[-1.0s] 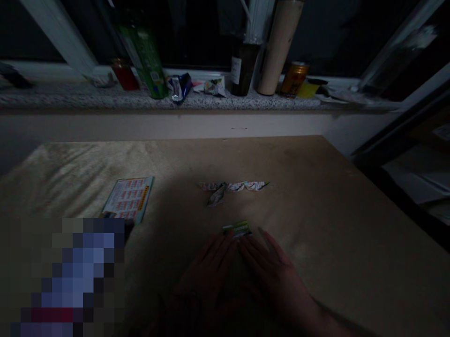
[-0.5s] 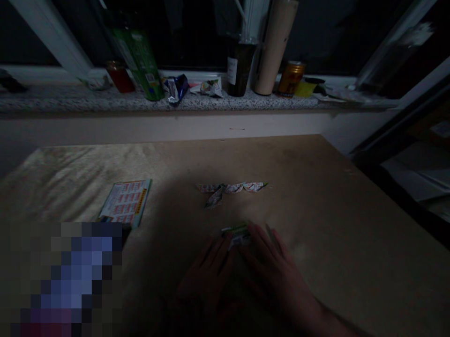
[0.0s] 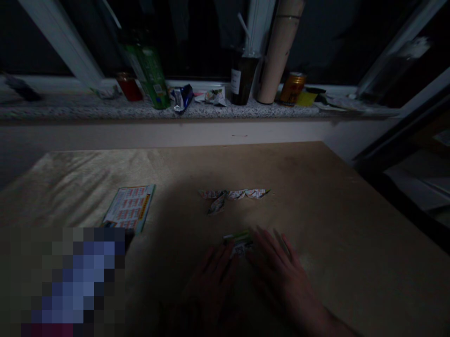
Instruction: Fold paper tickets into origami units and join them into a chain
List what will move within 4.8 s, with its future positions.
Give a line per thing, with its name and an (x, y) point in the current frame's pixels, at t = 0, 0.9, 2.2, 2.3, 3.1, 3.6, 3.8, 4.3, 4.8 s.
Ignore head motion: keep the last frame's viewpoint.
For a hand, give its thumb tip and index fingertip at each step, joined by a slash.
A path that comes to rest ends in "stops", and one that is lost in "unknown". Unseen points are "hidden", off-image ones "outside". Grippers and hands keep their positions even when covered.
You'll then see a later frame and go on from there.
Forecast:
green and white paper ticket: (239, 244) (237, 244) (228, 247) stops
left hand: (243, 309)/(242, 259) (237, 305)/(238, 257) (211, 296)/(231, 261) (209, 296)/(231, 262) (207, 308)/(231, 258) (214, 303)/(234, 261) (216, 298)/(234, 262) (238, 302)/(233, 258) (234, 304)/(235, 262)
right hand: (261, 274)/(248, 253) (250, 272)/(235, 254) (241, 297)/(226, 247) (241, 297)/(225, 247) (240, 299)/(226, 245) (240, 299)/(227, 244) unknown

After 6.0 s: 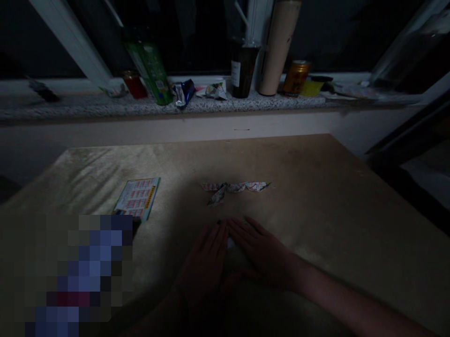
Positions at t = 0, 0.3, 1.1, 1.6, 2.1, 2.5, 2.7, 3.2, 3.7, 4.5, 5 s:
green and white paper ticket: (230, 237) (229, 236) (235, 233) (235, 234) (236, 236) (235, 238) (233, 238) (231, 242) (228, 246) (231, 230) (248, 229)
left hand: (239, 273)/(229, 233) (237, 273)/(229, 232) (238, 283)/(234, 236) (237, 285)/(231, 235) (238, 289)/(232, 238) (233, 266)/(233, 231) (228, 253)/(227, 226) (232, 253)/(239, 236) (234, 251)/(240, 256) (211, 232)/(216, 231) (208, 233)/(213, 220)
right hand: (235, 274)/(226, 229) (237, 271)/(226, 230) (247, 252)/(241, 245) (251, 248)/(245, 245) (244, 245)/(232, 223) (242, 244)/(229, 226) (241, 243)/(230, 226) (235, 246)/(231, 242) (234, 247)/(226, 239) (240, 257)/(225, 253) (250, 260)/(239, 255)

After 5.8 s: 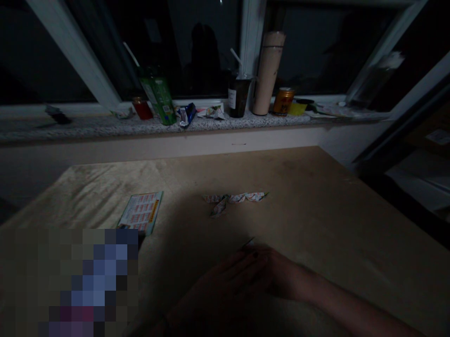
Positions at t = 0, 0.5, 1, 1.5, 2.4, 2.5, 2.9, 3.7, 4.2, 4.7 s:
green and white paper ticket: (248, 244) (238, 235) (237, 242) (239, 245) (231, 236) stops
left hand: (248, 310)/(270, 278) (247, 294)/(250, 246) (240, 294)/(243, 249) (242, 305)/(245, 255) (242, 297)/(238, 244) (241, 297)/(240, 245) (241, 298)/(240, 248) (241, 301)/(239, 248) (241, 302)/(240, 248) (239, 302)/(240, 252)
right hand: (245, 280)/(236, 277) (249, 278)/(244, 282) (256, 272)/(242, 267) (260, 264)/(250, 256) (239, 234)/(245, 231) (238, 233)/(244, 230) stops

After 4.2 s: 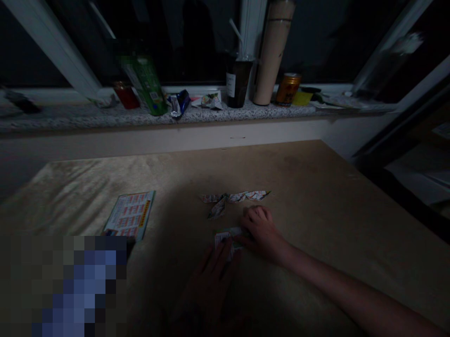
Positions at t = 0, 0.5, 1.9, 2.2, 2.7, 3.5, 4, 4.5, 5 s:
green and white paper ticket: (230, 240) (230, 240) (231, 239) (231, 239) (231, 238) (231, 238) (228, 242) (230, 243) (242, 244)
left hand: (243, 311)/(240, 253) (241, 312)/(241, 257) (249, 315)/(242, 253) (248, 312)/(243, 253) (249, 314)/(242, 253) (247, 313)/(242, 256) (231, 265)/(235, 255) (230, 268)/(238, 261) (222, 271)/(239, 255)
right hand: (236, 236)/(242, 230) (236, 237)/(242, 231) (252, 265)/(242, 246) (252, 261)/(244, 244) (255, 255)/(246, 238) (255, 244)/(250, 234) (252, 260)/(247, 256) (252, 265)/(245, 263) (271, 266)/(259, 260)

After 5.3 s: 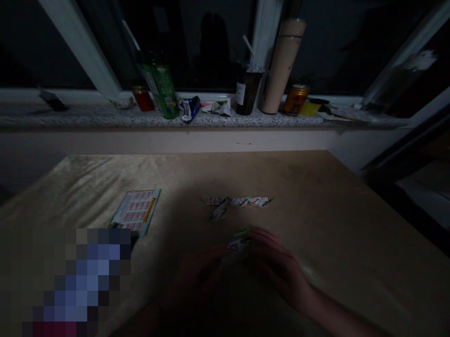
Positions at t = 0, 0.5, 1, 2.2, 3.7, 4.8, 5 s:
green and white paper ticket: (238, 244) (232, 249) (230, 249) (237, 254) (228, 246) stops
left hand: (218, 265)/(231, 252) (219, 254)/(227, 245) (220, 256)/(230, 242) (228, 277)/(237, 255) (244, 320)/(238, 264) stops
right hand: (259, 262)/(247, 255) (251, 268)/(236, 248) (247, 274)/(234, 249) (245, 270)/(236, 257) (229, 241)/(227, 241) stops

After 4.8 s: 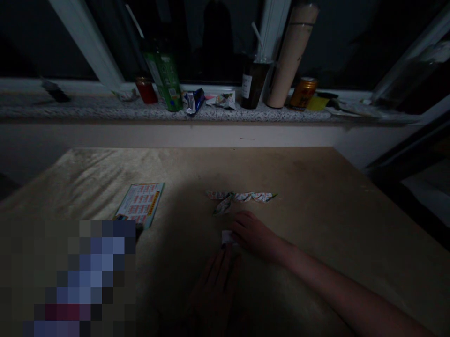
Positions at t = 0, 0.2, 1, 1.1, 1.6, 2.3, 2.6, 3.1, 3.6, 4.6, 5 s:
left hand: (245, 308)/(242, 256) (245, 308)/(241, 258) (241, 298)/(237, 245) (241, 299)/(238, 246) (249, 299)/(239, 246) (245, 295)/(239, 246) (248, 301)/(240, 246) (248, 303)/(242, 246) (244, 304)/(244, 249) (248, 301)/(245, 246) (248, 295)/(246, 246)
right hand: (231, 235)/(230, 234) (231, 235)/(230, 232) (232, 235)/(230, 230) (232, 235)/(230, 229) (247, 264)/(237, 244) (255, 263)/(245, 243) (253, 267)/(241, 239) (254, 248)/(242, 226) (243, 224)/(242, 225) stops

